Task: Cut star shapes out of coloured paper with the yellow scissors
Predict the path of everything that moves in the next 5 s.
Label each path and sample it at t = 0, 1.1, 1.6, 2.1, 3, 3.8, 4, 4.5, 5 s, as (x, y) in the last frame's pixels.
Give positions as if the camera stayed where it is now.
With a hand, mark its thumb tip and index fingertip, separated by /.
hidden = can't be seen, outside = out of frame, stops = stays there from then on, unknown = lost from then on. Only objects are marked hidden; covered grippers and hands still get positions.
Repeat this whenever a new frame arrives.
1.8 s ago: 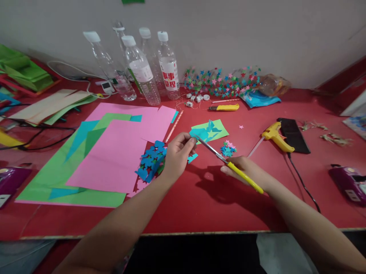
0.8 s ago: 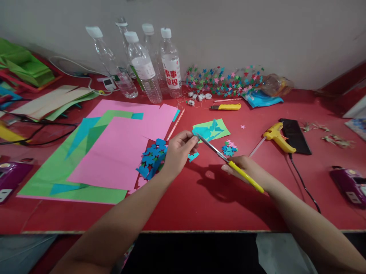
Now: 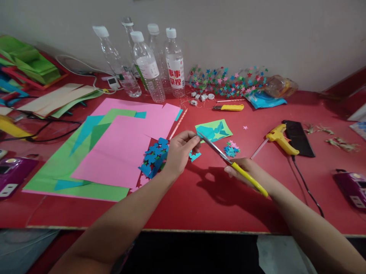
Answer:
turquoise paper piece: (210, 132) (209, 132) (209, 132) (208, 129) (204, 125) (205, 126) (205, 132) (201, 136) (199, 135)
left hand: (199, 138)/(198, 143) (198, 138)/(198, 143) (197, 137)/(197, 142) (198, 138)/(196, 141) (199, 137)/(196, 141) (198, 137)/(195, 140) (194, 134)/(193, 137) stops
right hand: (221, 170)/(233, 178) (219, 169)/(232, 179) (218, 169)/(233, 177) (219, 171)/(230, 179) (216, 169)/(226, 182) (217, 170)/(229, 179) stops

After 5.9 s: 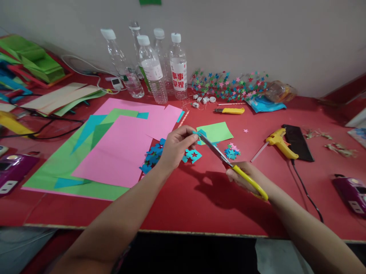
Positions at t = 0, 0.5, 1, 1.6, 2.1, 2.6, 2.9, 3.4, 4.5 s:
turquoise paper piece: (201, 136) (203, 136) (203, 138) (202, 140) (202, 140) (203, 141) (203, 140) (207, 138) (210, 136)

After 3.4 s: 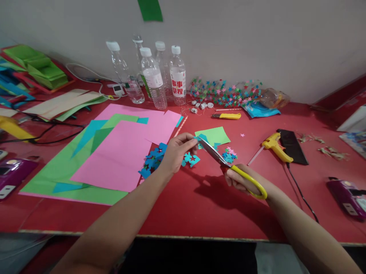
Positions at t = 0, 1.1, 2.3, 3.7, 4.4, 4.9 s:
yellow-handled scissors: (230, 167) (226, 170) (225, 170) (258, 142) (255, 142) (253, 143)
turquoise paper scrap with star cutouts: (192, 160) (192, 160) (192, 160) (183, 163) (186, 171) (186, 171)
left hand: (198, 141)/(196, 144) (200, 144)/(196, 149) (198, 142)/(196, 143) (225, 162)/(220, 167) (194, 149)/(199, 149) (192, 163)/(193, 153)
right hand: (223, 171)/(231, 184) (216, 171)/(224, 186) (212, 173)/(225, 184) (254, 135)/(246, 151) (249, 138)/(244, 152) (246, 139)/(243, 152)

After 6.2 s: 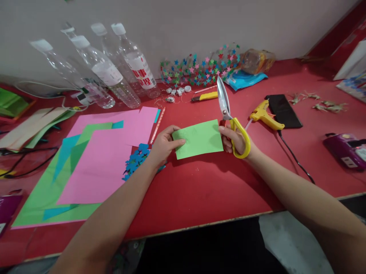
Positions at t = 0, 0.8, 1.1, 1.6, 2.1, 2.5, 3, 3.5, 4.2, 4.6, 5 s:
yellow-handled scissors: (230, 120) (233, 124) (226, 132) (213, 149) (215, 146) (215, 146) (214, 147) (215, 143) (222, 134) (220, 138) (224, 132)
green paper with drawn stars: (198, 139) (199, 144) (173, 114) (165, 104) (171, 109) (178, 110) (183, 114) (183, 123) (176, 127) (196, 147) (197, 150)
small plain green paper square: hidden hidden hidden hidden hidden hidden hidden (200, 107) (181, 120) (172, 127) (172, 127)
left hand: (188, 143)/(181, 135) (188, 149)/(187, 148) (170, 126)/(167, 123) (168, 127)/(160, 118) (171, 128)/(163, 119) (177, 131)/(174, 131) (182, 134)/(180, 133) (186, 137)/(182, 135) (184, 137)/(181, 134) (195, 154)/(195, 152) (196, 155)/(193, 157)
right hand: (216, 129)/(229, 142) (216, 135)/(227, 144) (211, 141)/(223, 145) (202, 156)/(222, 158) (203, 151)/(221, 161) (203, 152)/(218, 163) (203, 152)/(215, 165) (204, 146)/(215, 162) (210, 139)/(218, 152) (205, 146)/(216, 147) (212, 141)/(218, 147)

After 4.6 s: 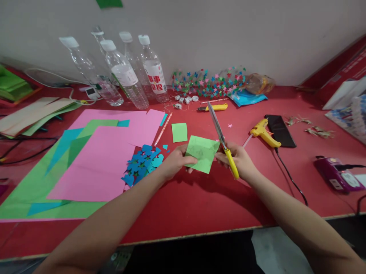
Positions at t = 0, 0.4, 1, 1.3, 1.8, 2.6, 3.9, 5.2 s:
yellow-handled scissors: (225, 148) (229, 142) (228, 146) (223, 151) (219, 157) stops
green paper with drawn stars: (201, 154) (202, 157) (198, 151) (177, 133) (172, 131) (173, 131) (173, 131) (179, 141)
left hand: (199, 160)/(200, 158) (200, 161)/(197, 163) (204, 154)/(207, 163) (189, 140)/(190, 146) (181, 136)/(181, 141) (183, 138)/(183, 140) (180, 136)/(184, 143) (192, 143)/(195, 159)
right hand: (211, 154)/(220, 156) (217, 149)/(221, 156) (213, 152)/(219, 158) (209, 159)/(220, 161) (208, 162)/(224, 169) (208, 164)/(221, 171) (207, 164)/(221, 171) (205, 164)/(217, 179)

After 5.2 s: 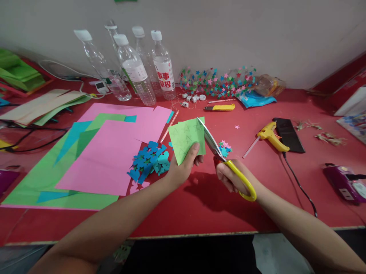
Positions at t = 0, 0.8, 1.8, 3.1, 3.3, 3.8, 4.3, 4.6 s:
yellow-handled scissors: (226, 161) (224, 156) (220, 161) (219, 163) (219, 163) stops
green paper with drawn stars: (188, 139) (177, 117) (172, 123) (166, 121) (166, 121) (171, 123) (171, 122) (173, 117)
left hand: (200, 142)/(202, 159) (187, 132)/(185, 132) (184, 134)/(182, 132) (183, 131)/(188, 139) (183, 130)/(188, 138) (187, 133)/(191, 142) (186, 133)/(191, 142) (187, 131)/(189, 139)
right hand: (212, 164)/(223, 181) (213, 160)/(224, 173) (212, 163)/(217, 184) (209, 168)/(220, 181) (209, 168)/(220, 180) (210, 168)/(220, 181) (212, 168)/(222, 180) (211, 168)/(223, 180)

